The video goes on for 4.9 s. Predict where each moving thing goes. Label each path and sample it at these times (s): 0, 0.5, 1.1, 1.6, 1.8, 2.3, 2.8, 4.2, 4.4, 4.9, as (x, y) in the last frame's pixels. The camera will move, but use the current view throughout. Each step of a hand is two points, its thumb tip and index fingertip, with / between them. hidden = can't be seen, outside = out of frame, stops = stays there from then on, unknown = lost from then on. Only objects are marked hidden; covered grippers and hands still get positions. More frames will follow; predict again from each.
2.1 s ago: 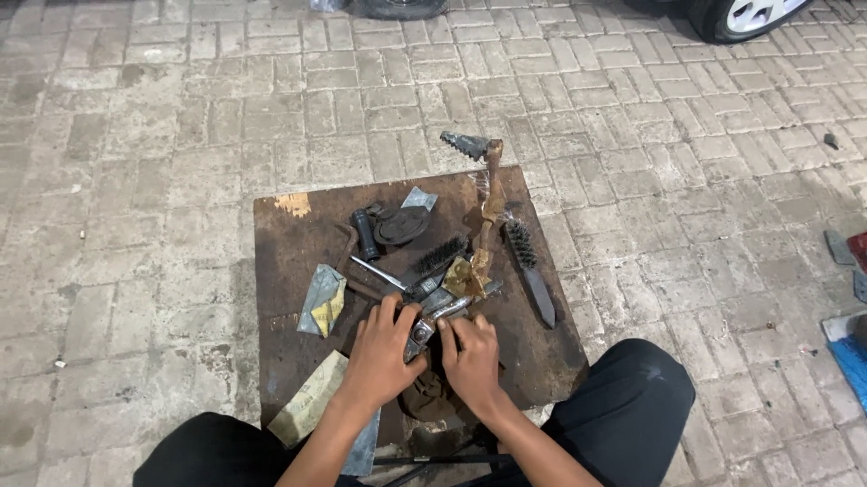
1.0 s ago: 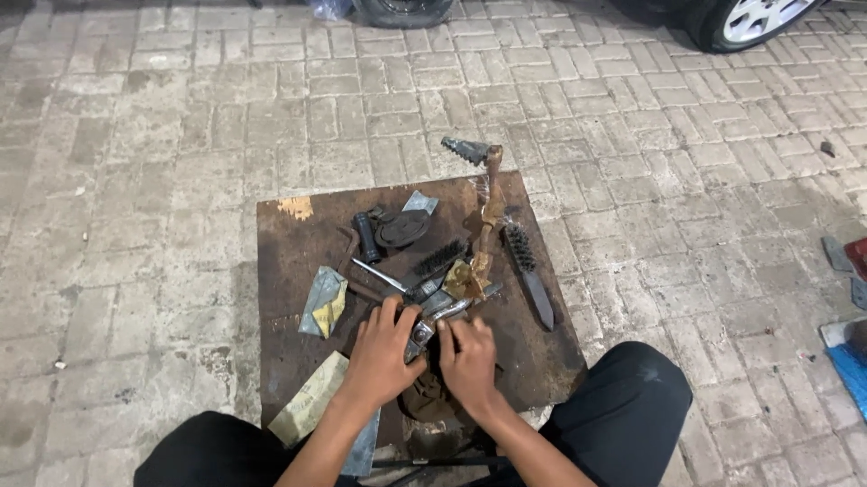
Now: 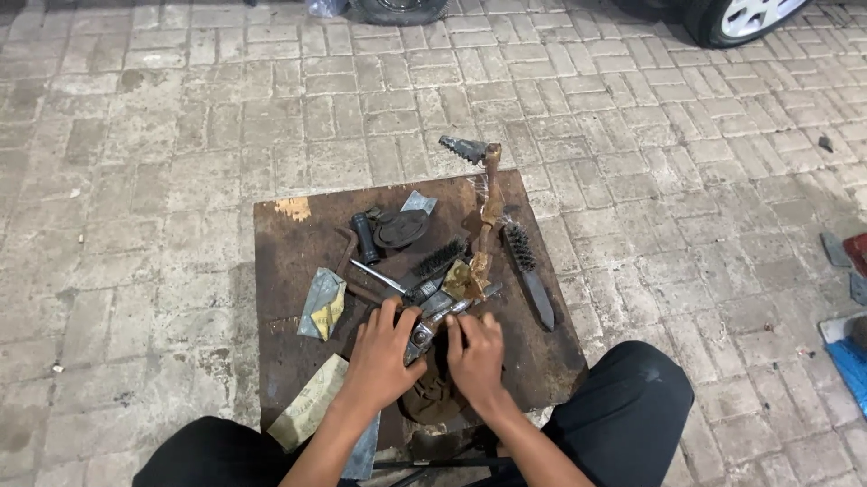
right hand: (453, 318)/(450, 324) (447, 327)/(445, 340) (454, 322)/(457, 342) (444, 331)/(444, 341) (448, 326)/(444, 336) (442, 330)/(446, 346) (444, 330)/(443, 343) (453, 318)/(450, 324) (452, 320)/(454, 335) (453, 325)/(449, 335)

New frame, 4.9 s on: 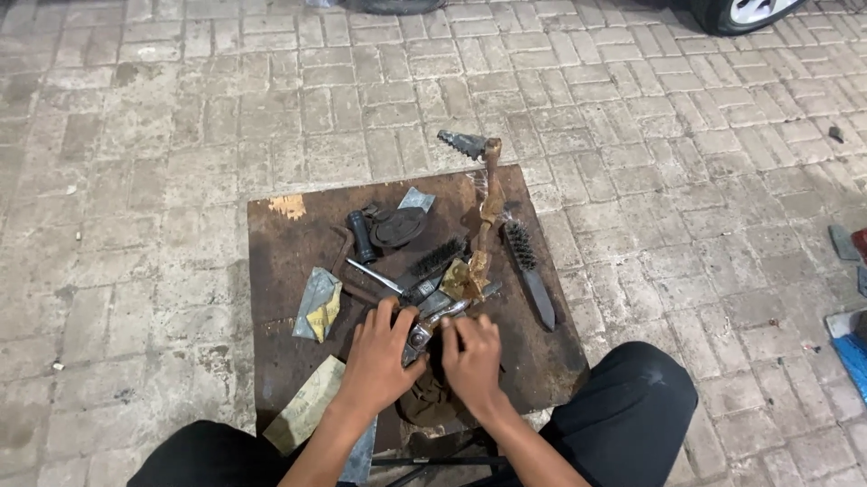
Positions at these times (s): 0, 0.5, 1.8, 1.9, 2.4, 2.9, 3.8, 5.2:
right hand: (448, 322)/(445, 333) (441, 324)/(441, 332) (451, 318)/(452, 332) (441, 329)/(442, 341) (441, 329)/(442, 338) (447, 321)/(446, 335) (449, 322)/(447, 340) (449, 345)/(434, 317)

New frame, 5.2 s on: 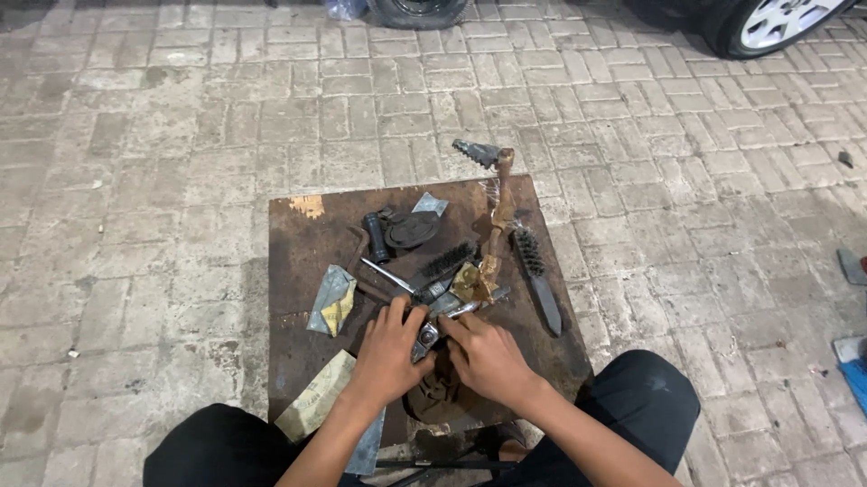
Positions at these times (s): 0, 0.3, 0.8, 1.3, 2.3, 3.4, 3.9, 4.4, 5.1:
right hand: (458, 346)/(444, 319) (461, 333)/(446, 307) (463, 338)/(443, 320) (462, 341)/(443, 315) (449, 341)/(438, 322) (453, 344)/(447, 313) (452, 340)/(448, 339) (452, 329)/(438, 320) (446, 326)/(437, 319)

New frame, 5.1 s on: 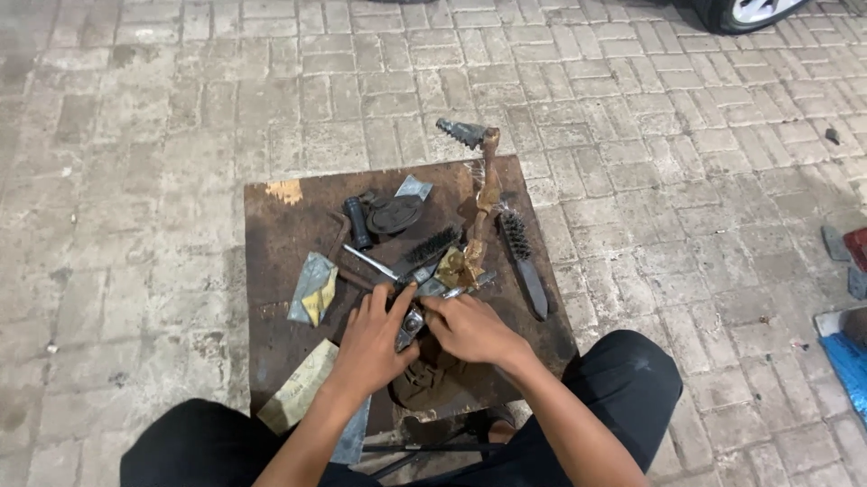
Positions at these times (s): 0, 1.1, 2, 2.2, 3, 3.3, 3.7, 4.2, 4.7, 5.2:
right hand: (434, 313)/(425, 306) (437, 317)/(434, 318) (442, 312)/(428, 307) (448, 307)/(436, 303) (440, 297)/(428, 300) (439, 297)/(431, 300) (438, 306)/(432, 313) stops

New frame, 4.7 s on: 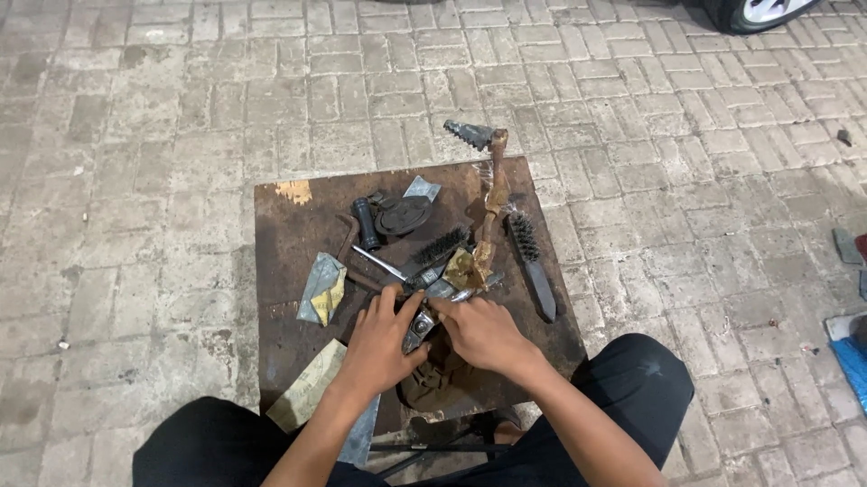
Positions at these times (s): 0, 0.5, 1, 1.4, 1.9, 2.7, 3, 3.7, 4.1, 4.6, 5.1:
left hand: (423, 347)/(421, 296) (429, 338)/(419, 296) (414, 337)/(416, 298) (394, 328)/(407, 298) (370, 318)/(370, 287) (422, 338)/(415, 300) (422, 342)/(412, 302) (421, 345)/(412, 302) (420, 343)/(412, 300) (425, 347)/(411, 297) (426, 348)/(409, 297)

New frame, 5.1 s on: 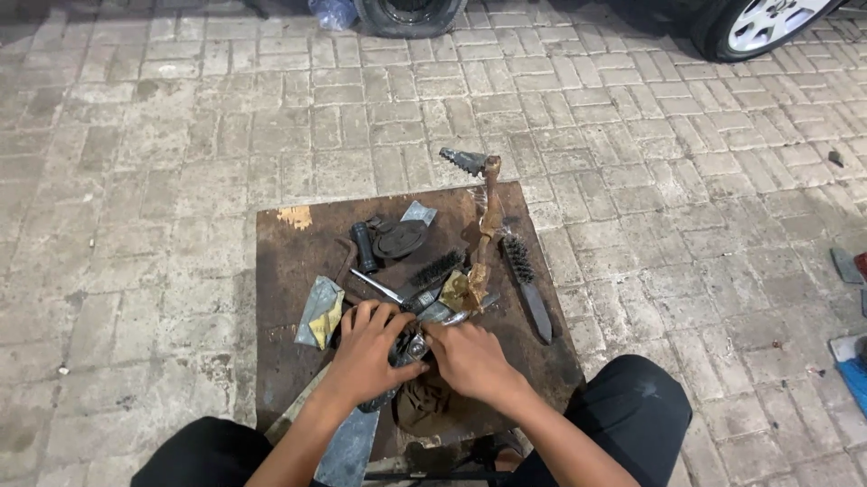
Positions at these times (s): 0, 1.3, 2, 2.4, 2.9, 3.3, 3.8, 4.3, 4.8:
small piece of sandpaper: (425, 326) (425, 323) (421, 324) (426, 324) (428, 319) (426, 323) (445, 314) (441, 315) (432, 321)
right hand: (437, 340)/(432, 333) (439, 342)/(432, 328) (433, 342)/(434, 354) (438, 344)/(428, 334) (438, 347)/(433, 314) (439, 358)/(433, 322) (454, 346)/(451, 312) (449, 343)/(448, 309) (442, 348)/(437, 315)

